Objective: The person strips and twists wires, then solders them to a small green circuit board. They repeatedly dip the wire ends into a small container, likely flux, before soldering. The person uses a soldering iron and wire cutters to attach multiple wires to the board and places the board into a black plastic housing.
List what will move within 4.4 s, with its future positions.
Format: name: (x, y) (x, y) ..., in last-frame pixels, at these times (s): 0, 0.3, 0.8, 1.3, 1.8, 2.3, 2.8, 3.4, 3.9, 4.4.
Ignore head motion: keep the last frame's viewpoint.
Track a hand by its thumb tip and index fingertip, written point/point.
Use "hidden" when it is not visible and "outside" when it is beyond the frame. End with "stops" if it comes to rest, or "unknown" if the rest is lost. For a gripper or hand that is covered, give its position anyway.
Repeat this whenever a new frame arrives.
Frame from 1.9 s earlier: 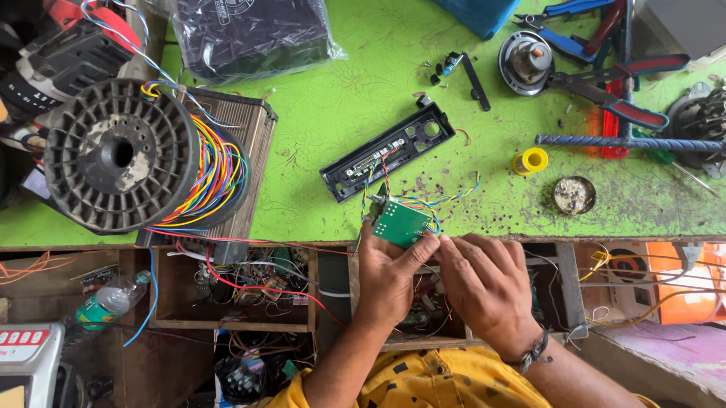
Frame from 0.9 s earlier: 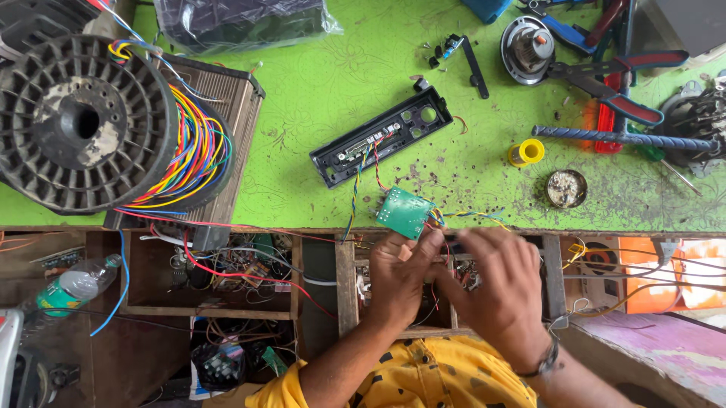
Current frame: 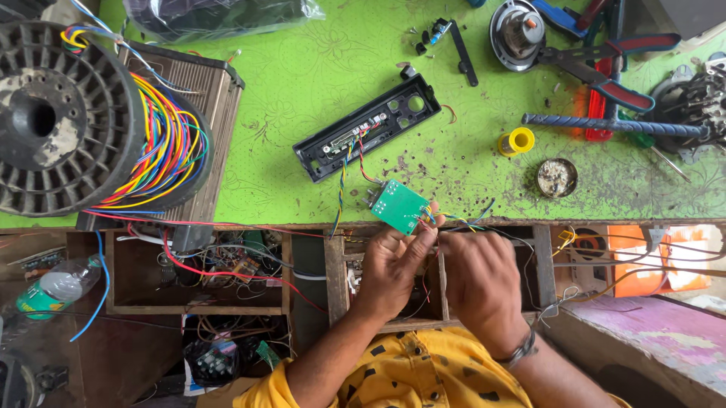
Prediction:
small green circuit board with wires: (399, 207) (390, 203) (391, 201) (392, 202) (384, 200) (372, 192) (375, 199) (371, 195) (368, 191) (368, 183)
left hand: (428, 236)/(435, 219) (429, 239)/(431, 215) (425, 232)/(427, 212) (434, 241)/(437, 217) (431, 238)/(436, 230) (416, 228)/(429, 217) (425, 239)/(435, 225) (423, 239)/(428, 234) stops
right hand: (431, 256)/(449, 235) (433, 242)/(434, 235) (433, 249)/(441, 227) (444, 239)/(435, 252) (447, 252)/(453, 246) (502, 228)/(507, 217) (438, 237)/(427, 255) (440, 236)/(424, 242) (444, 245)/(427, 246) (439, 242)/(434, 234)

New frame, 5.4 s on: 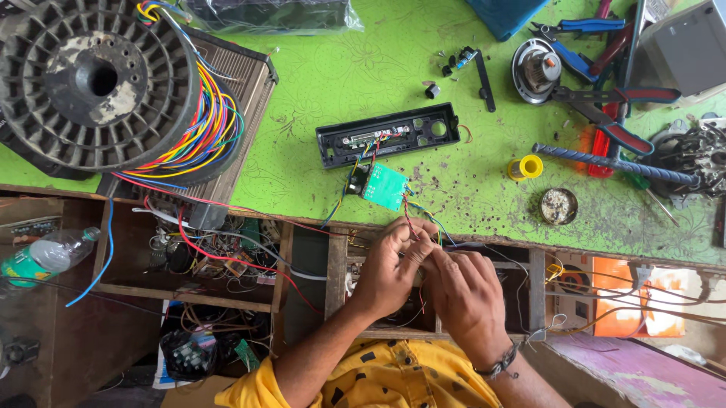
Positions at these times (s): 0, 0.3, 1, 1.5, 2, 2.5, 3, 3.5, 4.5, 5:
small green circuit board with wires: (383, 187) (385, 189) (386, 185) (482, 169) (481, 178) (440, 177) (448, 180) (456, 174) stops
black plastic housing panel: (387, 136) (387, 136) (387, 136) (387, 136) (387, 136) (387, 136) (378, 143) (371, 144) (377, 139) (371, 147)
left hand: (427, 241)/(428, 245) (430, 247)/(433, 251) (428, 249)/(424, 247) (414, 253)/(387, 211) (389, 233)/(378, 221) (363, 183)/(360, 172) (344, 176)/(353, 154) (321, 171)/(258, 168) (344, 172)/(335, 157) (365, 153)/(345, 154)
right hand: (434, 271)/(436, 249) (435, 265)/(425, 261) (449, 240)/(451, 231) (469, 190)/(477, 146) (473, 196)/(491, 148) (449, 174)/(473, 146) (462, 178)/(478, 164) (475, 173)/(483, 153) (369, 200)/(373, 168) (382, 207)/(376, 184)

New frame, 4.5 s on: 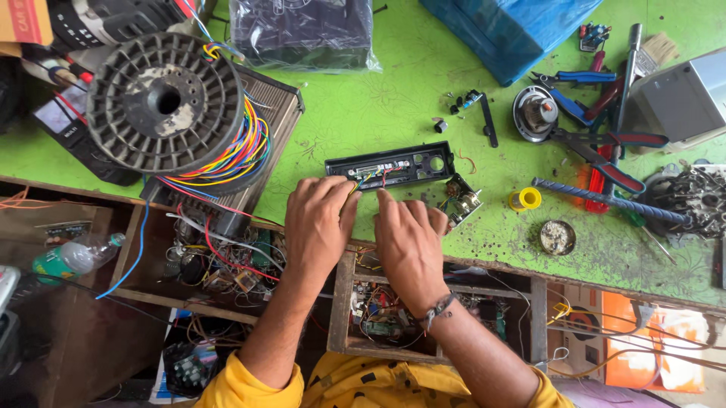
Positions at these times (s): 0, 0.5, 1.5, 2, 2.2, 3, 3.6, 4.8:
small green circuit board with wires: (459, 204) (459, 204) (453, 216) (437, 180) (434, 181) (435, 168) (431, 164) (440, 167)
black plastic housing panel: (389, 168) (383, 174) (389, 186) (390, 195) (390, 193) (392, 181) (389, 184) (383, 200)
left hand: (357, 195)/(350, 182) (377, 179)/(359, 179) (418, 198)/(425, 187) (396, 186)/(402, 199) (396, 182)/(401, 195) (410, 191)/(410, 203) (427, 195)/(426, 182) (408, 177)/(410, 171)
right hand: (379, 223)/(383, 193) (391, 230)/(385, 208) (449, 240)/(474, 198) (456, 183)/(453, 153) (445, 189)/(446, 155) (446, 176)/(442, 167) (438, 181)/(435, 177) (438, 182)/(448, 165)

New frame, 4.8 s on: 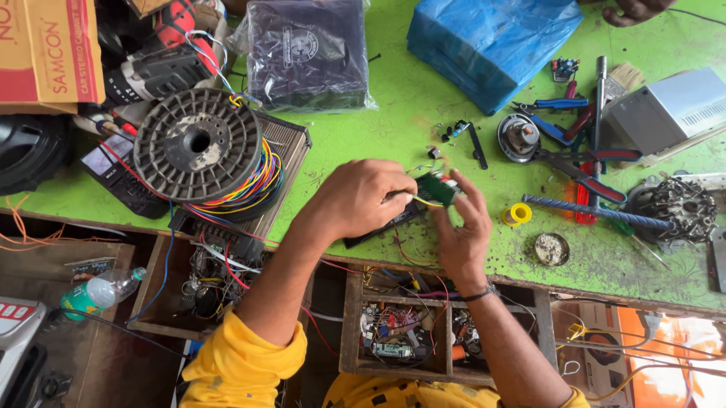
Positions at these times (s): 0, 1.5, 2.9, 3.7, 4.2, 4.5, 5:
small green circuit board with wires: (437, 189) (491, 180) stops
black plastic housing panel: (386, 221) (392, 215) (394, 211) (393, 210) (393, 209) (393, 208) (393, 203)
red and black handled wire stripper: (581, 165) (567, 171) (439, 313) (442, 314) (447, 311) (455, 293) (580, 190)
left hand: (408, 199)/(409, 194) (439, 270)/(430, 270) (429, 277)/(424, 275) (431, 280)/(426, 279) (447, 280)/(438, 274) (446, 270)/(440, 263) (441, 254)/(436, 251)
right hand: (436, 204)/(444, 187) (567, 193)/(587, 155) (427, 352)/(432, 329) (433, 337)/(438, 331) (448, 329)/(445, 320) (465, 329)/(455, 309) (563, 227)/(587, 190)

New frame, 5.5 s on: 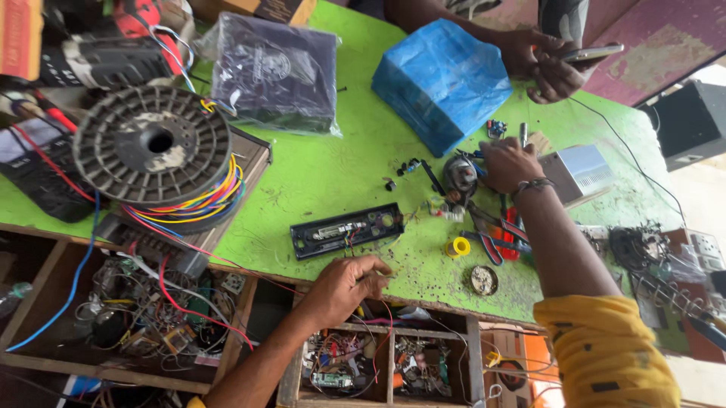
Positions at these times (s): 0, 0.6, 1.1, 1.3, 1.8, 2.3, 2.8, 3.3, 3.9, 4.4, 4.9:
red and black handled wire stripper: (495, 232) (495, 232) (495, 232) (495, 232) (495, 232) (495, 232) (495, 232) (487, 220) (503, 259) (446, 270) (419, 262)
blue handled wire cutters: (482, 160) (488, 159) (525, 263) (403, 334) (401, 320) (396, 347) (487, 155) (479, 165) stops
left hand: (390, 280)/(386, 278) (390, 280)/(384, 277) (389, 275)/(386, 277) (393, 286)/(388, 281) (395, 295)/(387, 290) (390, 288)/(384, 284) (392, 277)/(390, 272) (388, 268)/(382, 271) (394, 254)/(391, 252) (393, 264)/(391, 267) (385, 264)/(386, 259)
right hand: (479, 175)/(484, 151) (496, 142)/(500, 136) (541, 261)/(517, 244) (395, 342)/(393, 313) (387, 323)/(389, 315) (388, 334)/(373, 323) (473, 167)/(488, 149) (476, 242)/(497, 212) (483, 262)/(485, 255) (424, 273)/(418, 262) (396, 265)/(393, 269)

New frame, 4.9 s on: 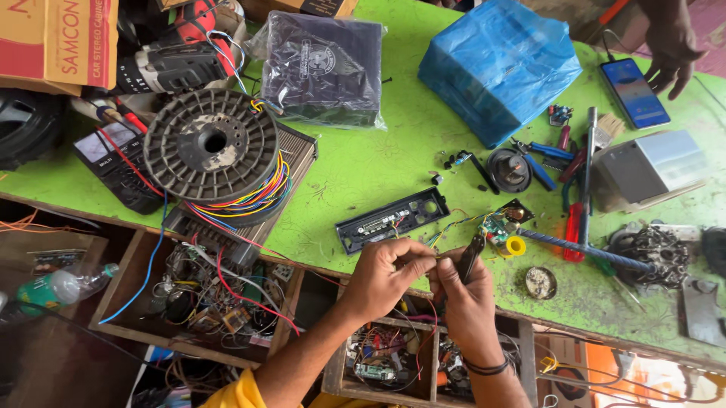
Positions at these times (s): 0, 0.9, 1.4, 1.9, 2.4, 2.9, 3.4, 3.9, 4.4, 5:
black plastic housing panel: (392, 220) (391, 221) (392, 222) (391, 220) (392, 226) (392, 227) (393, 226) (394, 221) (393, 225) (372, 223)
red and black handled wire stripper: (467, 262) (441, 279) (437, 283) (476, 272) (439, 273) (436, 274) (436, 279) (447, 292) (437, 276) (429, 280)
left hand: (431, 261)/(432, 256) (426, 268)/(424, 261) (423, 265)/(420, 262) (418, 251)/(420, 248) (418, 259)/(419, 260) (420, 260)/(422, 258) (420, 260)/(421, 261) (414, 253)/(413, 261) (416, 258)/(420, 260) (389, 255)/(396, 255)
right hand: (442, 262)/(439, 266) (434, 292)/(439, 274) (426, 297)/(429, 293) (466, 283)/(471, 273) (429, 285)/(435, 260) (426, 288)/(431, 264) (426, 289)/(434, 282) (425, 292)/(419, 291) (423, 288)/(429, 273) (401, 299)/(414, 293)

